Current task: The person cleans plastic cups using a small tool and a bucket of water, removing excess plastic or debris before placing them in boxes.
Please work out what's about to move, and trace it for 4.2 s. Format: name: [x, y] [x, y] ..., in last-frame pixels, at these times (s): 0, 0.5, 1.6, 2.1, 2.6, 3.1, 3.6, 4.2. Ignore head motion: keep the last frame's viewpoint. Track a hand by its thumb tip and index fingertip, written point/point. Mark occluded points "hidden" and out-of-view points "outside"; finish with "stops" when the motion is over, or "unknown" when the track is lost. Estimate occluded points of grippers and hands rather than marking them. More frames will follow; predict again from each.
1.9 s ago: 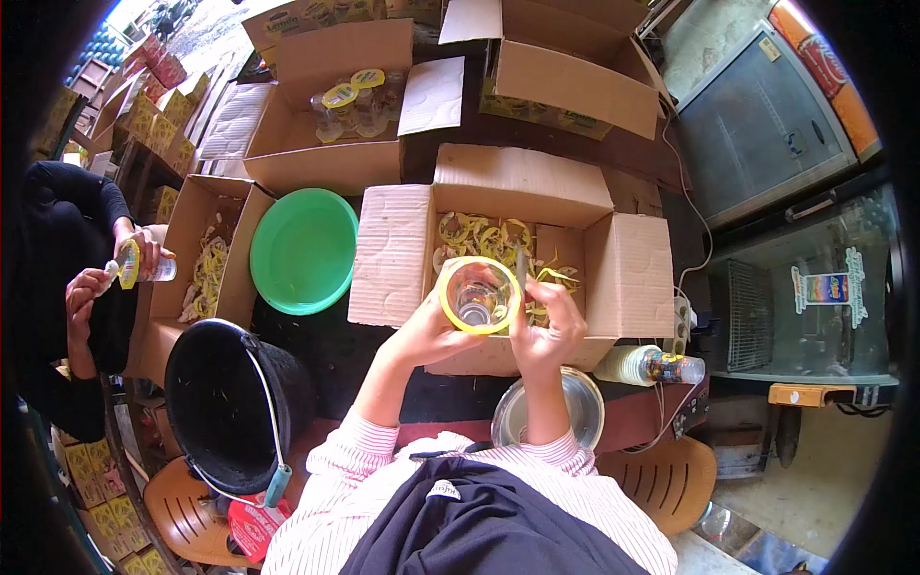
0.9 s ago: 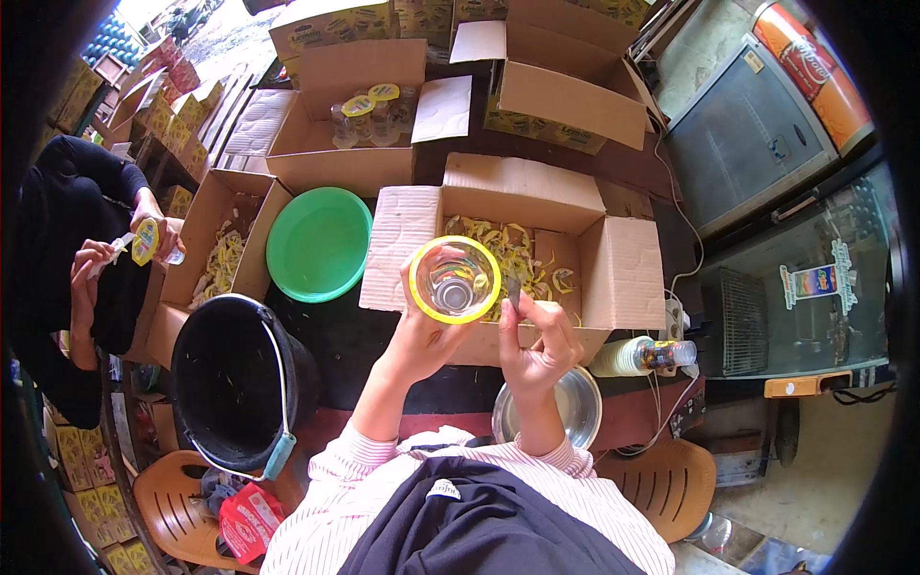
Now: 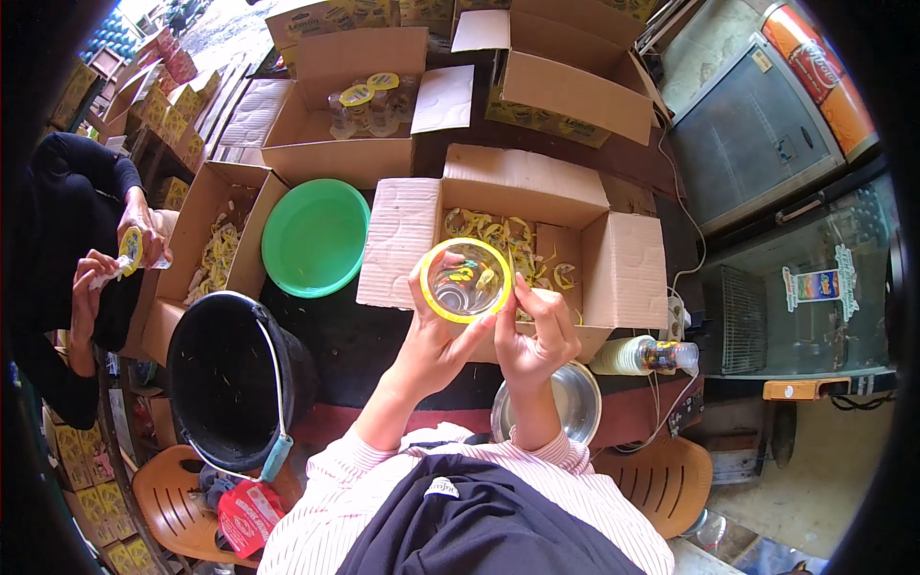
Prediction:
clear plastic cup with yellow rim: [463, 283] [467, 284] [474, 289] [452, 303] [462, 303] [469, 305] [470, 298] [478, 297]
small metal blade: [513, 283] [521, 277] [532, 255] [540, 293] [521, 307] [524, 293] [524, 286] [529, 277]
left hand: [492, 320]/[448, 254] [495, 323]/[457, 255] [493, 334]/[464, 267] [481, 321]/[420, 265] [483, 344]/[474, 299] [495, 345]/[488, 303] [498, 333]/[473, 278] [503, 335]/[458, 267]
right hand: [510, 292]/[517, 278] [519, 293]/[526, 283] [526, 281]/[536, 266] [527, 314]/[541, 305] [512, 323]/[525, 314] [514, 314]/[525, 303] [517, 308]/[526, 297] [521, 298]/[531, 285]

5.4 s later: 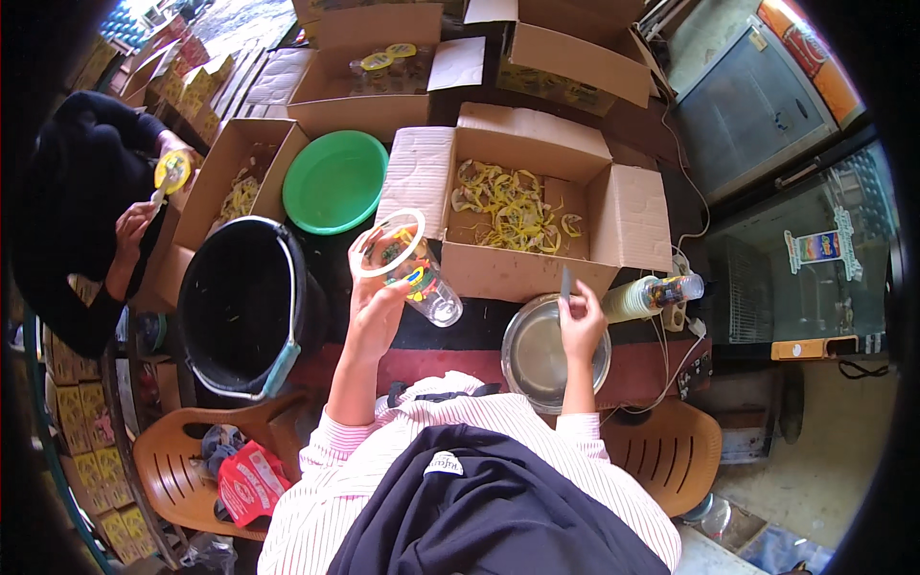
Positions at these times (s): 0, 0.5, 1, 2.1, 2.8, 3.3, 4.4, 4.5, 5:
clear plastic cup with yellow rim: [414, 273] [296, 293] [251, 293] [247, 298] [257, 303] [267, 290] [277, 294] [275, 273] [635, 266]
small metal blade: [565, 285] [560, 312] [555, 336] hidden [514, 330] hidden hidden hidden [508, 342]
left hand: [399, 282]/[388, 225] [241, 318]/[252, 266] [231, 317]/[240, 291] [223, 323]/[230, 293] [231, 331]/[238, 301] [238, 316]/[248, 290] [193, 440]/[201, 401] [193, 440]/[200, 397] [209, 360]/[219, 325]
right hand: [562, 300]/[577, 283] [550, 343]/[554, 329] [563, 338]/[567, 319] [511, 329]/[531, 314] [516, 327]/[533, 311] [345, 318]/[350, 261] [291, 314]/[279, 277] [295, 297]/[303, 257] [669, 310]/[680, 295]

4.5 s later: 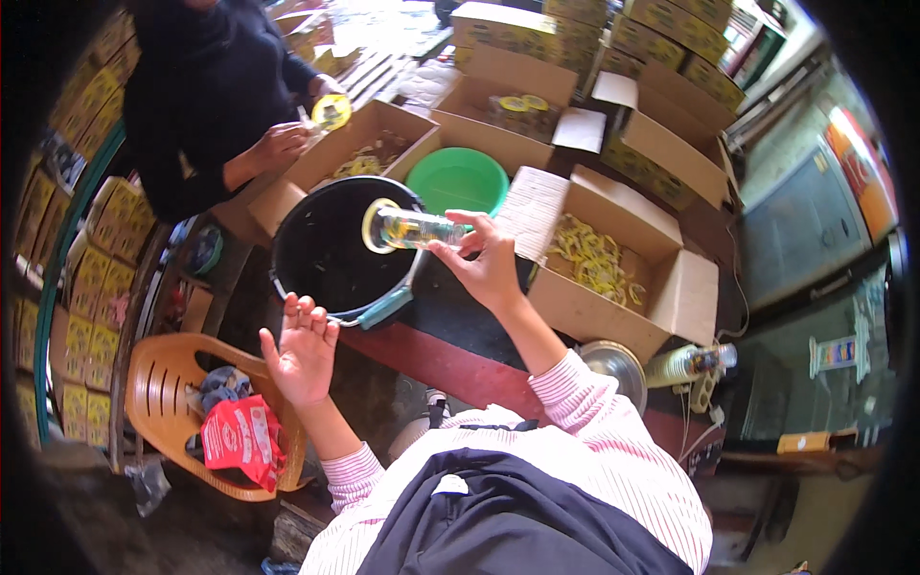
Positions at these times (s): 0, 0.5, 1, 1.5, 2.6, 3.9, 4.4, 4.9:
clear plastic cup with yellow rim: [411, 229] [691, 324] [751, 371] [737, 352] [719, 359] stops
left hand: [258, 332]/[291, 297] [322, 268]/[346, 244] [316, 274]/[335, 250] [317, 271]/[338, 250] [316, 286]/[349, 242] [338, 292]/[334, 287] [335, 299]/[328, 293] [337, 302]/[328, 297]
right hand: [434, 249]/[451, 223] [711, 362]/[720, 354] [761, 387]/[775, 385] [745, 346]/[760, 337] [715, 346]/[736, 351] [529, 143]/[536, 127] [519, 132]/[523, 110] [505, 137]/[514, 111]

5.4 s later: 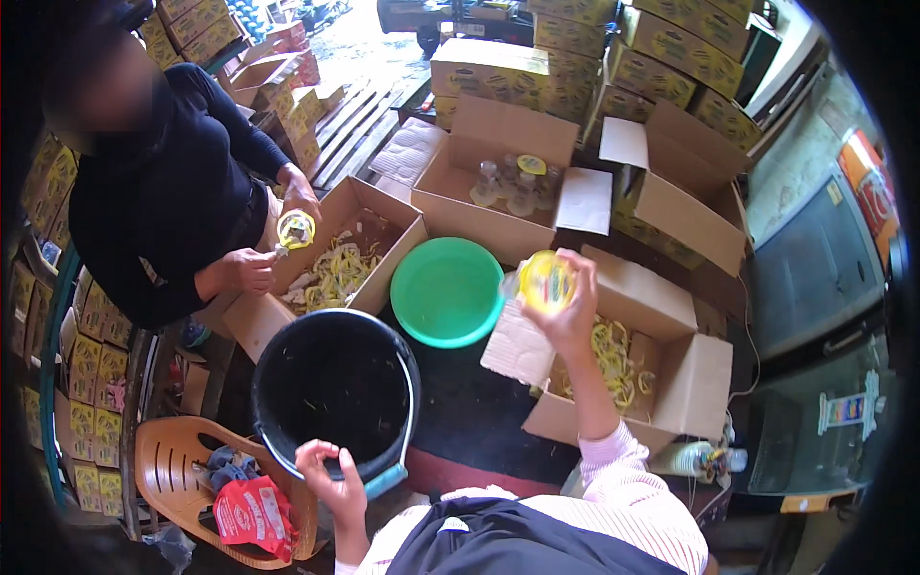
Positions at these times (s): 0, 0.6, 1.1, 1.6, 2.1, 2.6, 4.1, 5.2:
small metal blade: [574, 487] [574, 487] [570, 464] [589, 463] [543, 475] [457, 444] [331, 431] [334, 419]
plastic cup with yellow lemon lid: [542, 285] [523, 544] [352, 507] [308, 401] [315, 405] [322, 418] [318, 445] [318, 430]
left hand: [342, 456]/[318, 447] [517, 534]/[519, 500] [355, 477]/[329, 438] [313, 385]/[301, 366] [323, 392]/[310, 366] [342, 412]/[321, 379] [368, 446]/[347, 405] [362, 428]/[335, 394]
right hand: [524, 298]/[559, 257] [499, 550]/[530, 506] [565, 460]/[585, 452] [580, 465]/[585, 460] [532, 481]/[548, 468] [461, 461]/[478, 441] [371, 438]/[338, 432] [373, 429]/[361, 413]

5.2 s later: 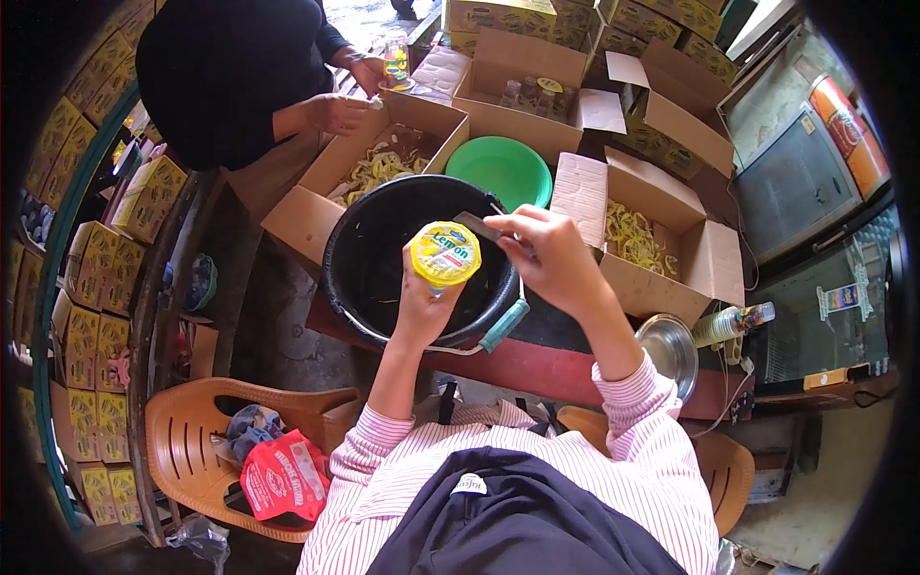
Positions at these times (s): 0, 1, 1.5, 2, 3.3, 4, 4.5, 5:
small metal blade: [477, 226] [448, 242] [449, 252] [489, 271] [580, 329] [574, 328] [583, 329] [599, 326]
plastic cup with yellow lemon lid: [443, 259] [445, 260] [445, 260] [428, 254] [390, 285] [388, 282] [391, 281] [385, 266]
left hand: [466, 277]/[438, 240] [470, 277]/[436, 236] [468, 277]/[435, 237] [449, 267]/[413, 233] [409, 285]/[405, 246] [405, 287]/[412, 251] [410, 289]/[417, 257] [398, 270]/[405, 245]
right hand: [507, 243]/[494, 227] [478, 268]/[464, 248] [482, 269]/[463, 253] [517, 284]/[499, 267] [597, 341]/[592, 323] [593, 341]/[588, 323] [598, 341]/[595, 324] [613, 339]/[611, 322]

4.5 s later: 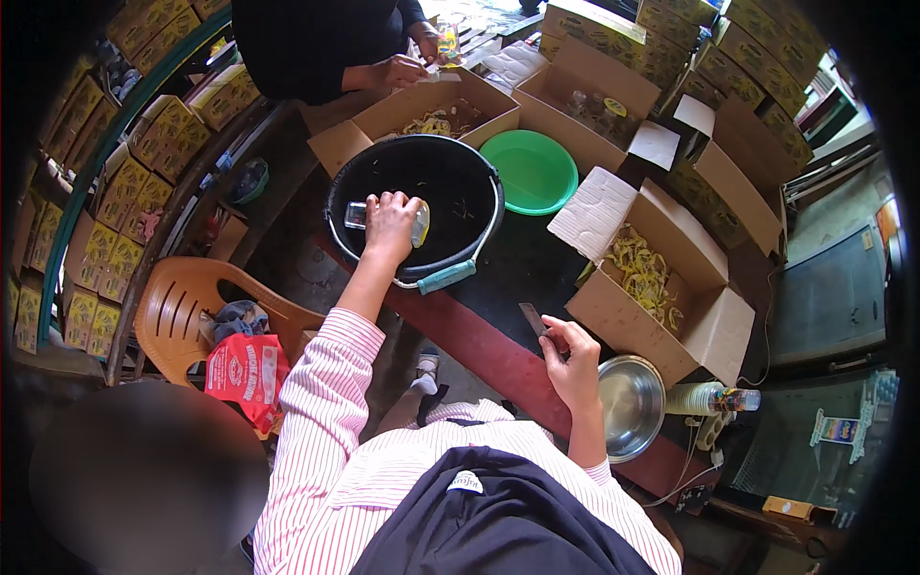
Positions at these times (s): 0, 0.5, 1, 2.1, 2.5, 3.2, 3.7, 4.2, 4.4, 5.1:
small metal blade: [533, 319] [550, 323] [557, 330] [560, 334] [560, 332] [569, 323] [623, 334] [673, 310] [668, 279] [653, 270]
plastic cup with yellow lemon lid: [388, 218] [387, 204] [365, 231] [382, 237] [405, 200] [398, 243] [406, 176] [596, 225] [611, 259] [625, 272]
left hand: [401, 232]/[418, 206] [397, 211]/[411, 193] [378, 253]/[370, 223] [393, 255]/[377, 225] [414, 217]/[399, 183] [399, 257]/[388, 227] [421, 170]/[401, 150] [606, 264]/[591, 193] [611, 296]/[607, 224] [617, 304]/[628, 238]
right hand: [545, 339]/[546, 318] [562, 344]/[564, 323] [569, 351]/[574, 331] [569, 356]/[573, 335] [570, 355]/[575, 334] [578, 345]/[586, 323] [620, 357]/[637, 338] [662, 327]/[685, 312] [677, 299]/[688, 291] [664, 297]/[672, 280]

